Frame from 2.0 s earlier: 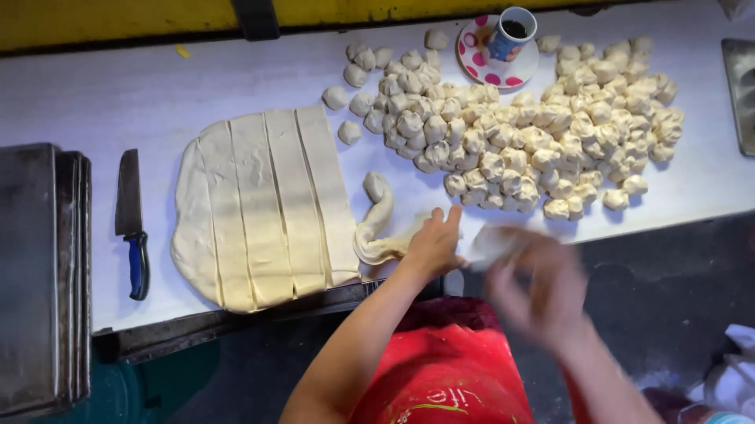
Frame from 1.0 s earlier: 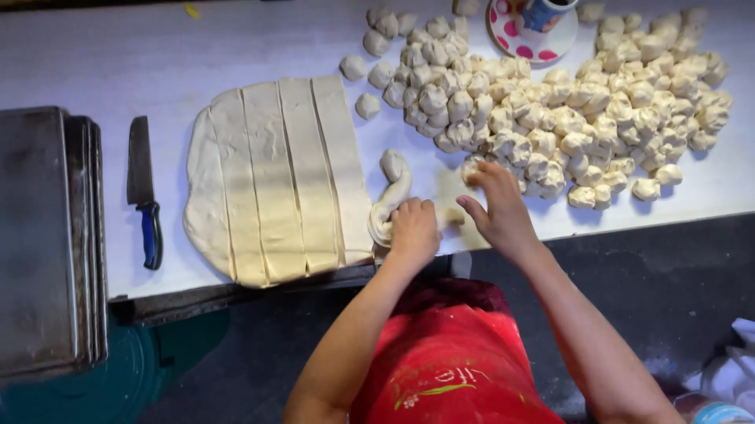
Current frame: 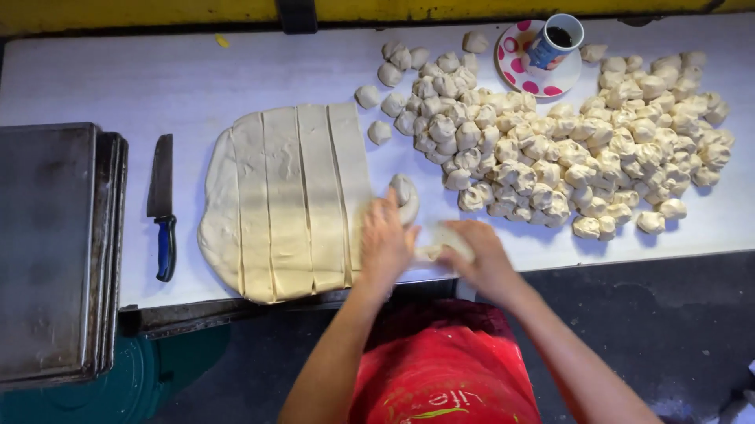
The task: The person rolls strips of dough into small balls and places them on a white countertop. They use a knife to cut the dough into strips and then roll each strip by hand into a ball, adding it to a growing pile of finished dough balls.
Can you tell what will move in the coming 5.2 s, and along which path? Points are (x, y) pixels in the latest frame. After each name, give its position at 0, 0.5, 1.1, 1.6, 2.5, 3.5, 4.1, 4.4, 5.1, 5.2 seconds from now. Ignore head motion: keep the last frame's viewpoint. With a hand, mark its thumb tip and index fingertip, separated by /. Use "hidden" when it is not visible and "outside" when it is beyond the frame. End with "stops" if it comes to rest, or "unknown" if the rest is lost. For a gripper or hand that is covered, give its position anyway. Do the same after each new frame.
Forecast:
rolled rope of dough: (407, 236) (438, 262) (429, 255) (418, 249) (413, 242) (453, 256) (450, 254) (444, 253) (448, 255) (444, 250)
small dough ball: hidden hidden hidden (484, 323) (479, 364) (531, 236) stops
left hand: (425, 238)/(404, 198) (445, 254)/(430, 215) (484, 275)/(489, 247) (508, 271)/(495, 235) (489, 249)/(473, 246) (452, 258)/(443, 234) (482, 273)/(489, 244) (497, 269)/(493, 264) (460, 269)/(458, 247) (458, 269)/(457, 249)
right hand: (440, 257)/(444, 226) (496, 280)/(503, 239) (499, 246)/(492, 256) (508, 336)/(496, 331) (468, 359)/(473, 354) (488, 280)/(495, 240) (498, 243)/(491, 254) (509, 264)/(508, 282) (484, 267)/(489, 249) (480, 264)/(481, 248)

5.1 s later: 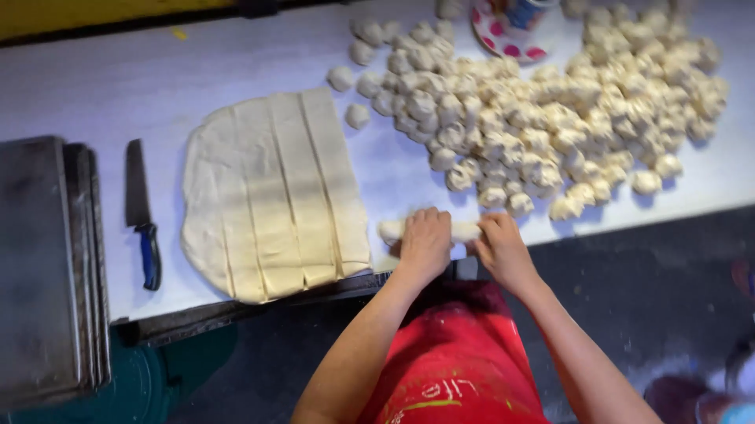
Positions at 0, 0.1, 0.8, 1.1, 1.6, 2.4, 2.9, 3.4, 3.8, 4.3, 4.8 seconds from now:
rolled rope of dough: (434, 231) (429, 226) (410, 218) (416, 228) (410, 226) (401, 232) (393, 208) (398, 226) (427, 227) (396, 179) (438, 216)
small dough ball: hidden hidden hidden hidden hidden hidden hidden hidden hidden (426, 279) (440, 216)
left hand: (447, 244)/(443, 221) (445, 244)/(442, 223) (461, 210)/(452, 200) (429, 235)/(426, 214) (441, 215)/(434, 218) (415, 232)/(409, 219) (429, 207)/(411, 185) (394, 239)/(391, 219) (427, 240)/(428, 222) (414, 185)/(397, 179) (442, 231)/(433, 217)
right hand: (472, 239)/(476, 220) (467, 236)/(467, 219) (432, 360)/(433, 344) (465, 208)/(465, 198) (440, 248)/(443, 256) (410, 205)/(412, 218) (394, 324)/(421, 321) (416, 230)/(413, 211) (434, 206)/(436, 220) (427, 310)/(444, 304) (451, 201)/(437, 199)

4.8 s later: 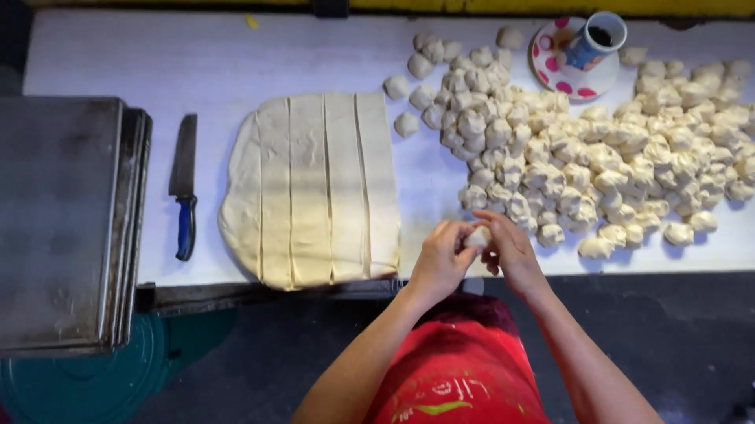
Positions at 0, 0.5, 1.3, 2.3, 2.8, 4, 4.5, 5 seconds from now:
knife with blue handle: (184, 186) (184, 186) (184, 186) (184, 186) (184, 186) (184, 186) (173, 186) (364, 199)
small dough ball: (478, 238) (489, 238) (471, 238) (478, 200) (515, 252) hidden hidden hidden
left hand: (478, 253)/(472, 238) (471, 259)/(464, 224) (468, 263)/(469, 230) (488, 206)/(474, 190) (529, 251)/(513, 249) (408, 243)/(405, 266) (187, 222)/(159, 221) (350, 261)/(341, 255)
right hand: (491, 225)/(475, 221) (498, 221)/(487, 227) (482, 235)/(473, 240) (546, 270)/(548, 253) (593, 253)/(600, 240) (496, 239)/(496, 232) (478, 231)/(486, 234) (369, 227)/(377, 209)

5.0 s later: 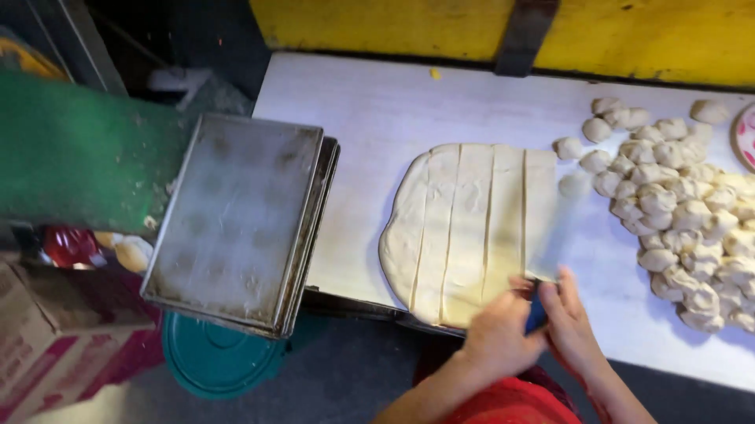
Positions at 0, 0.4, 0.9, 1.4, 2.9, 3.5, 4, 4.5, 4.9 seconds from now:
knife with blue handle: (550, 259) (617, 288) (603, 295) (486, 252) (413, 335) (481, 234) (481, 234) (481, 234) (492, 236)
short tapered dough strip: (403, 230) (403, 230) (403, 230) (403, 230) (410, 226) (403, 215) (404, 220) (362, 192) (364, 183)
left hand: (544, 324)/(523, 312) (382, 259)/(380, 259) (375, 255)/(375, 256) (427, 163)/(430, 145) (397, 278)/(399, 270) (381, 176)/(386, 179) (423, 169)/(412, 175) (375, 127)/(365, 114) (423, 177)/(422, 160)
right hand: (558, 291)/(556, 271) (611, 307)/(611, 322) (586, 304)/(595, 321) (465, 259)/(470, 259) (406, 386)/(414, 335) (390, 288)/(389, 264) (378, 249)/(377, 242) (376, 271)/(374, 254) (483, 256)/(503, 237)

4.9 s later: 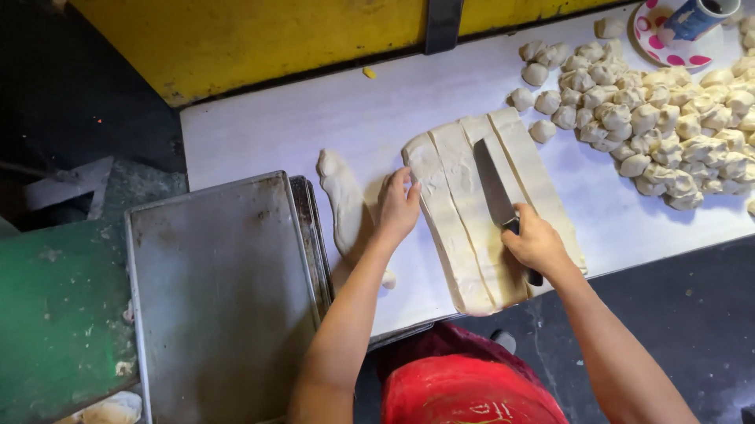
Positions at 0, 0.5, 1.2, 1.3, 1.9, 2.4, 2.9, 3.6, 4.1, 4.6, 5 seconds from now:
knife with blue handle: (505, 212) (455, 178) (487, 275) (499, 310) (530, 365) (505, 221) (505, 221) (508, 227) (551, 206) (500, 174) (482, 148)
long narrow dough strip: (446, 224) (446, 224) (446, 224) (446, 224) (440, 210) (441, 212) (440, 207) (398, 214) stops
left hand: (417, 185)/(407, 169) (422, 164)/(409, 140) (413, 165)/(403, 143) (442, 205)/(422, 175) (462, 283)/(459, 289) (432, 216)/(411, 190) (440, 189)/(430, 180) (467, 254)/(447, 225) (476, 285)/(461, 253) (460, 198)/(454, 164) (455, 186)/(447, 150)
right hand: (508, 234)/(514, 208) (459, 188)/(456, 161) (493, 298)/(485, 260) (507, 336)/(498, 296) (559, 402)/(544, 354) (477, 311)/(454, 286) (448, 238)/(440, 227) (509, 259)/(519, 226) (551, 223)/(548, 217) (501, 179)/(495, 141) (481, 154)/(471, 122)

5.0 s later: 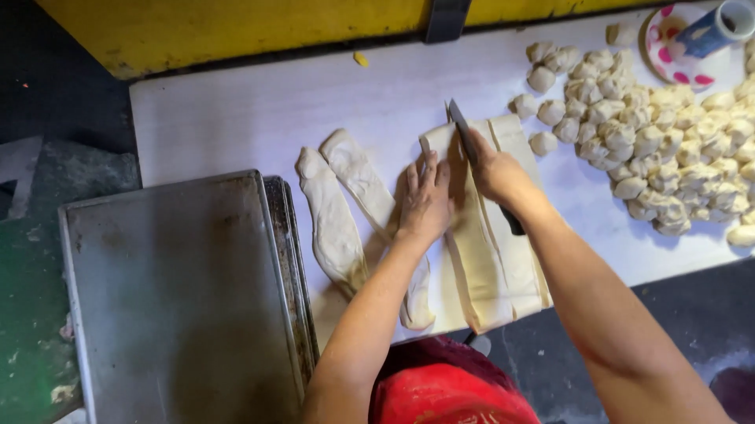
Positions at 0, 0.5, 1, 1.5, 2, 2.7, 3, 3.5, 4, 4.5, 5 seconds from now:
knife with blue handle: (481, 165) (543, 341) (573, 411) (555, 226) (558, 220) (558, 220) (557, 233) (558, 199) (518, 162) (589, 318) (692, 368)
long wide dough strip: (466, 230) (466, 230) (474, 228) (475, 237) (471, 208) (405, 203) stops
straight flat dough strip: (501, 224) (501, 224) (501, 224) (501, 224) (501, 224) (501, 224) (501, 224) (501, 224) (501, 224) (501, 224) (501, 206)
left hand: (449, 203)/(444, 165) (491, 315)/(499, 278) (485, 307)/(490, 298) (457, 239)/(453, 215) (471, 163)/(460, 153) (420, 176)/(405, 150) (561, 316)/(560, 279) (543, 321)/(551, 298) (526, 312)/(531, 293) (536, 313)/(542, 298) (516, 275)/(513, 272)
right hand: (480, 171)/(472, 135) (537, 348)/(523, 302) (574, 416)/(561, 362) (541, 268)/(551, 236) (502, 274)/(486, 264) (533, 285)/(543, 265) (556, 262)/(564, 226) (553, 209)/(554, 200) (518, 178)/(513, 144) (581, 336)/(571, 299) (668, 386)/(656, 341)

